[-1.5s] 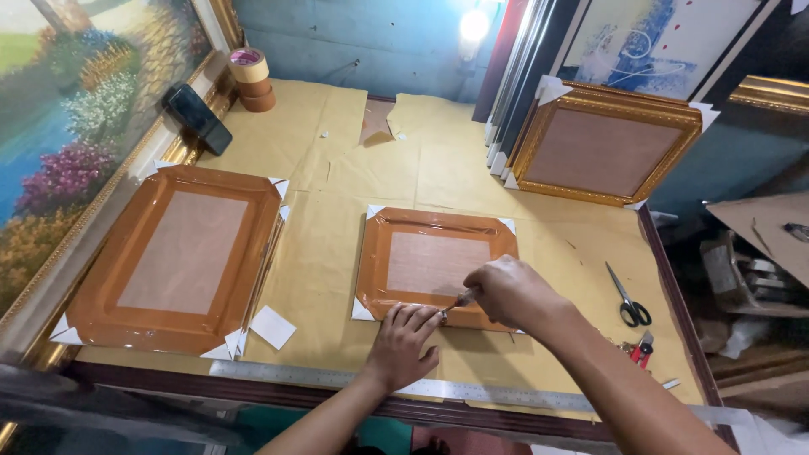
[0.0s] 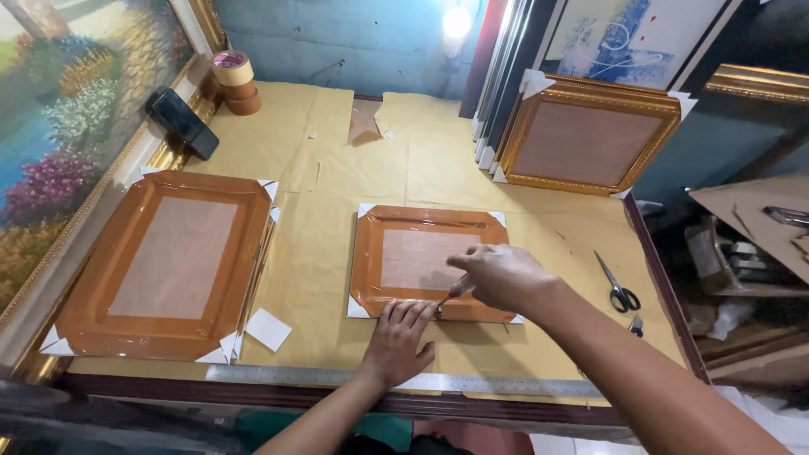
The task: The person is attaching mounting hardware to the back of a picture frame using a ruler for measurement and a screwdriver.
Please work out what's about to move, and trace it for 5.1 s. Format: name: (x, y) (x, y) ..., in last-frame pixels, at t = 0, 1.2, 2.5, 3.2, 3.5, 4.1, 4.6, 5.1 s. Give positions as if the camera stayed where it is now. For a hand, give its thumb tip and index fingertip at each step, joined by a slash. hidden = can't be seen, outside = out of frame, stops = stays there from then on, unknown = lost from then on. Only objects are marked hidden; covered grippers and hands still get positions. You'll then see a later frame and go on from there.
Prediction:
right hand: (483, 282)/(451, 266) (472, 285)/(452, 295) (457, 279)/(476, 278) (448, 291)/(479, 277) (472, 286)/(475, 301) (469, 290)/(479, 305) (459, 268)/(468, 300) (469, 291)/(462, 296)

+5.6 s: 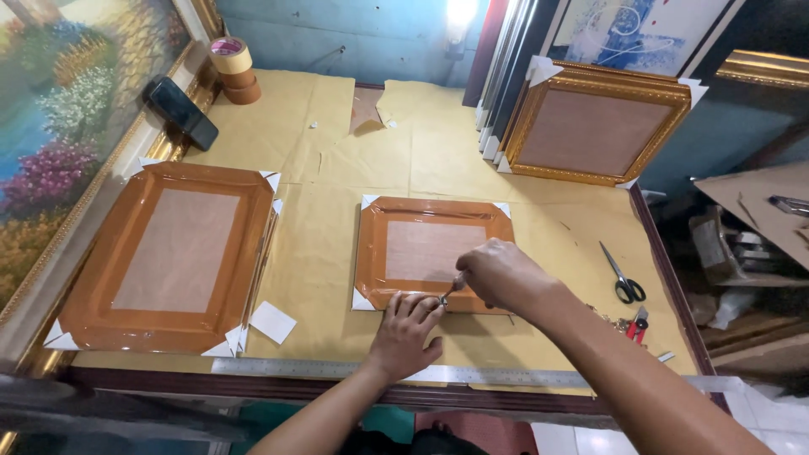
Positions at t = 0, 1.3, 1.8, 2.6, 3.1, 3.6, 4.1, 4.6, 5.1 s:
right hand: (473, 269)/(477, 291) (455, 283)/(472, 283) (476, 266)/(488, 282) (486, 277)/(467, 278) (493, 280)/(459, 261) (470, 285)/(460, 256) (470, 281)/(481, 275) (464, 275)/(487, 276) (478, 272)/(482, 288)

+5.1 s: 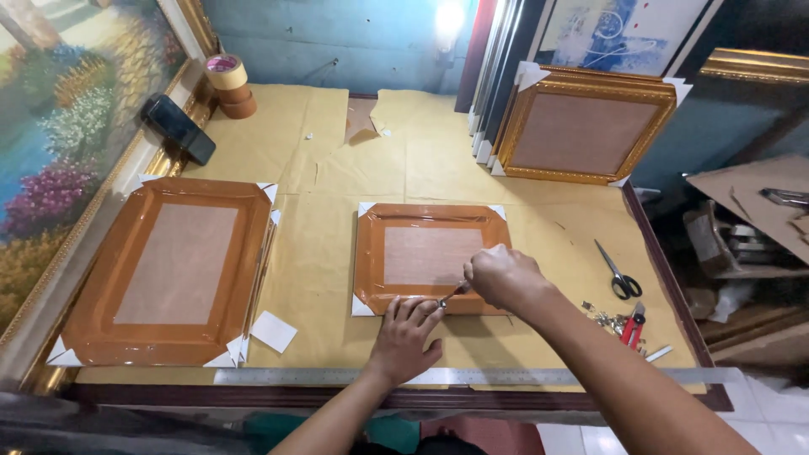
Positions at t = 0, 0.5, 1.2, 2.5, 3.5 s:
clear screwdriver handle: (465, 286) (523, 252) (457, 269) (447, 294) (555, 310)
metal screwdriver shaft with red collar: (451, 296) (454, 255) (454, 255) (403, 292) (527, 298)
left hand: (439, 340)/(443, 312) (440, 342)/(446, 313) (437, 338)/(436, 297) (400, 298)/(404, 290) (511, 301)/(512, 296)
right hand: (474, 273)/(478, 288) (553, 246)/(522, 254) (447, 278)/(461, 277) (434, 308)/(437, 286) (547, 319)/(543, 299)

